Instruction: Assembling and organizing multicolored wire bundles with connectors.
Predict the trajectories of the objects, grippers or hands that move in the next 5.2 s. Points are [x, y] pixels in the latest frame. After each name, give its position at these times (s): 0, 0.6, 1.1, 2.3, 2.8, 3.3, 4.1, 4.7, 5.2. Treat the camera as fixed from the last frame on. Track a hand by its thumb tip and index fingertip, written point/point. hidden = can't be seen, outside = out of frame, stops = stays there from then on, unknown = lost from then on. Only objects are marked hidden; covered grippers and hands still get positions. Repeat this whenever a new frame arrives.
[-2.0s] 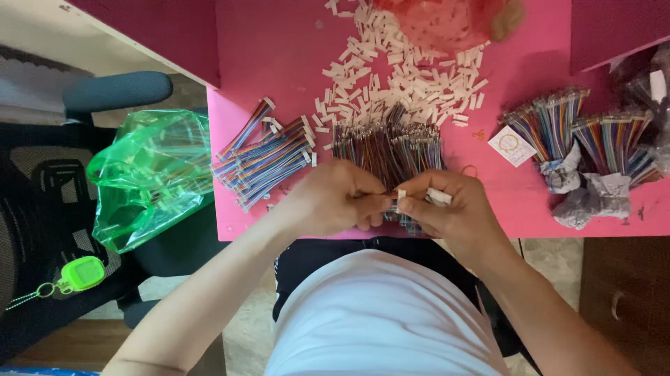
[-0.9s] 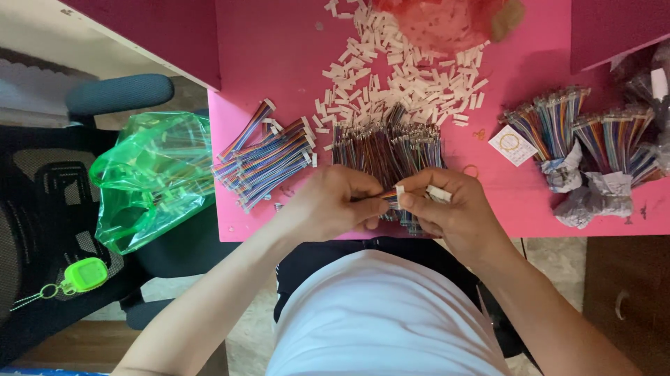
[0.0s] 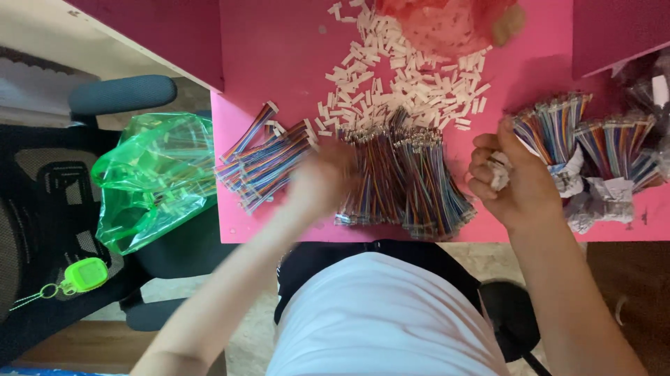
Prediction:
multicolored ribbon cable: hidden [413, 185] [382, 162] [374, 207] [370, 224] [372, 225] [369, 225] [365, 226] [369, 221]
handful of white plastic connectors: [499, 171] [451, 227] [440, 243] hidden [446, 206] [446, 206] [440, 203] [438, 206] [430, 206]
left hand: [359, 182]/[353, 153] [419, 208]/[414, 195] [366, 182]/[403, 197] [389, 166]/[396, 171] [404, 197]/[407, 201] [402, 195]/[405, 200] [395, 196]/[400, 203] [392, 197]/[396, 203] [395, 191]/[405, 196]
right hand: [511, 122]/[484, 144] [431, 198]/[415, 220] [412, 233]/[407, 244] [414, 213]/[403, 214] [427, 161]/[434, 196] [420, 168]/[403, 181] [423, 168]/[435, 205] [424, 171]/[431, 206] [411, 167]/[398, 174]

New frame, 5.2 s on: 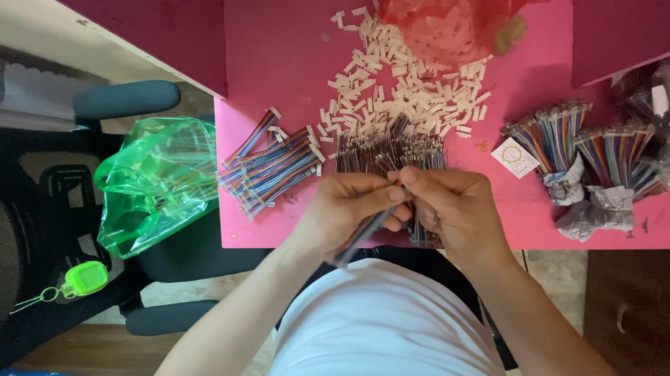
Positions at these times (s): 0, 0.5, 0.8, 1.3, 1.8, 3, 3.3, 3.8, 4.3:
multicolored ribbon cable: [370, 226] [362, 228] [362, 229] [360, 229] [346, 228] [348, 230] [344, 235] stops
handful of white plastic connectors: [430, 210] [424, 210] [432, 219] [437, 222] [446, 223] [449, 222] [446, 225] [445, 217] [444, 201]
left hand: [396, 195]/[405, 201] [389, 206]/[397, 208] [393, 211]/[401, 213] [392, 211]/[402, 213] [392, 216]/[391, 226] [392, 216]/[389, 226] stops
right hand: [412, 172]/[399, 178] [419, 192]/[404, 179] [417, 198]/[403, 189] [416, 211]/[406, 199] [424, 211]/[411, 202] [424, 205]/[408, 199] [418, 207]/[406, 200] [419, 214]/[404, 206] [414, 207]/[403, 202]

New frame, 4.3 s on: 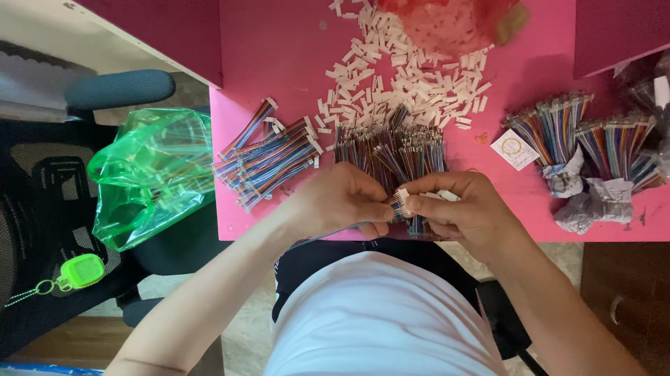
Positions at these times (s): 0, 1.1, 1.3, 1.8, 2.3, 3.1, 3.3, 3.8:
multicolored ribbon cable: [343, 229] [365, 207] [365, 214] [375, 185] [366, 190] [305, 170] [282, 178] [290, 175]
handful of white plastic connectors: [446, 196] [429, 195] [439, 194] [438, 180] [429, 188] [437, 197] [494, 188] hidden
left hand: [391, 214]/[385, 223] [387, 204]/[379, 217] [383, 201]/[383, 213] [389, 193]/[379, 209] [386, 196]/[376, 196] [334, 160]/[338, 162] [327, 153]/[325, 133] [403, 210]/[416, 202]
right hand: [415, 202]/[404, 196] [396, 204]/[393, 197] [409, 197]/[404, 191] [413, 185]/[406, 179] [399, 190]/[395, 183] [409, 177]/[404, 171] [481, 150]/[464, 147] [442, 194]/[437, 206]

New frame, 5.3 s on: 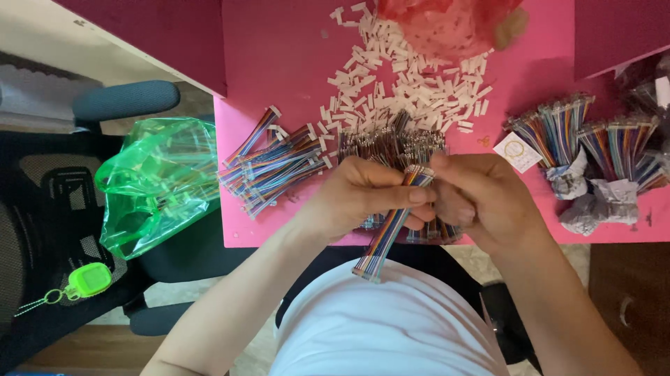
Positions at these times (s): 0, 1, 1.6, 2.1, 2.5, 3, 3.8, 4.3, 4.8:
multicolored ribbon cable: [392, 225] [365, 220] [358, 237] [352, 232] [350, 233] [348, 231] [355, 225] [380, 192] [377, 197]
handful of white plastic connectors: hidden [437, 203] [451, 225] [464, 224] [463, 224] [455, 203] [458, 201] [447, 196] [440, 199]
left hand: [417, 193]/[424, 197] [398, 188]/[407, 196] [406, 218]/[411, 225] [401, 218]/[405, 226] [401, 218]/[404, 227] [401, 217]/[398, 226] [396, 209]/[394, 225] [400, 204]/[391, 214] [394, 201]/[386, 205]
right hand: [444, 158]/[442, 189] [431, 182]/[410, 164] [431, 210]/[413, 204] [437, 207]/[419, 203] [435, 208]/[419, 202] [428, 207]/[417, 199] [417, 207]/[413, 203] [413, 199]/[409, 193] [410, 196]/[406, 194]

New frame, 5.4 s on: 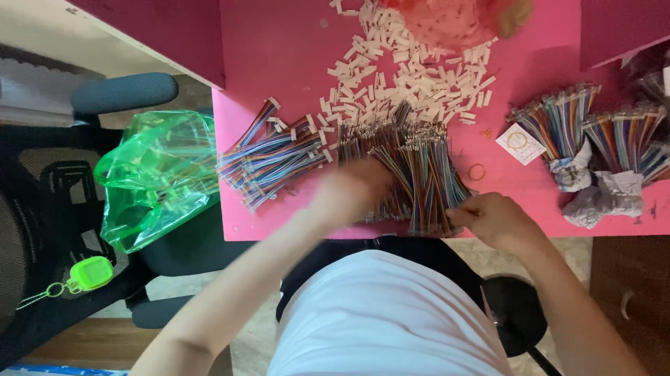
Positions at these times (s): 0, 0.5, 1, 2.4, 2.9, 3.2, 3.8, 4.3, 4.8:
multicolored ribbon cable: [448, 183] [443, 186] [424, 138] [392, 214] [390, 223] [388, 215] [382, 221] [367, 226] [365, 228]
handful of white plastic connectors: hidden hidden hidden hidden hidden hidden hidden [427, 190] [437, 225]
left hand: [378, 196]/[381, 179] [440, 218]/[446, 197] [435, 196]/[451, 193] [424, 173]/[426, 186] [425, 195]/[432, 201] [419, 189]/[428, 192] [418, 185]/[427, 197] [400, 200]/[410, 206] [401, 214]/[410, 220]
right hand: [453, 211]/[463, 216] [438, 210]/[446, 236] [438, 209]/[436, 219] [448, 175]/[456, 213] [447, 157]/[445, 191] [462, 148]/[472, 209] [439, 169]/[423, 175] [434, 185]/[415, 166] [425, 211]/[403, 198]

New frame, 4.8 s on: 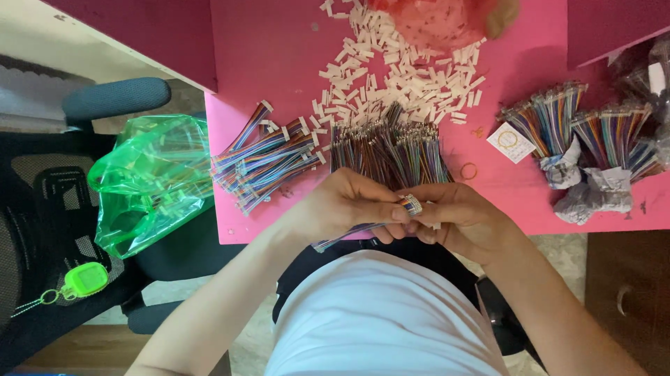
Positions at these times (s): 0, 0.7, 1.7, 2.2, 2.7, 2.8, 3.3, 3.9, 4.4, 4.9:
multicolored ribbon cable: [361, 228] [345, 228] [341, 229] [364, 219] [352, 220] [350, 225] [375, 211] [369, 193] [370, 195] [277, 130]
handful of white plastic connectors: [433, 223] [436, 222] [448, 201] [440, 204] [451, 197] [450, 197] [443, 200] [438, 194] [437, 192] hidden
left hand: [397, 213]/[406, 219] [395, 219]/[395, 229] [396, 219]/[391, 227] [390, 210]/[388, 226] [392, 196]/[396, 210] [390, 200]/[394, 213] [391, 204]/[386, 216] [391, 199]/[384, 196] [393, 197]/[388, 193] [354, 157]/[345, 127]
right hand: [421, 210]/[399, 197] [427, 206]/[406, 196] [415, 205]/[407, 195] [413, 203]/[407, 195] [422, 200]/[411, 191] [422, 201]/[410, 194] [408, 204]/[403, 195] [408, 188]/[402, 180] [409, 188]/[405, 182] [434, 236]/[466, 238]

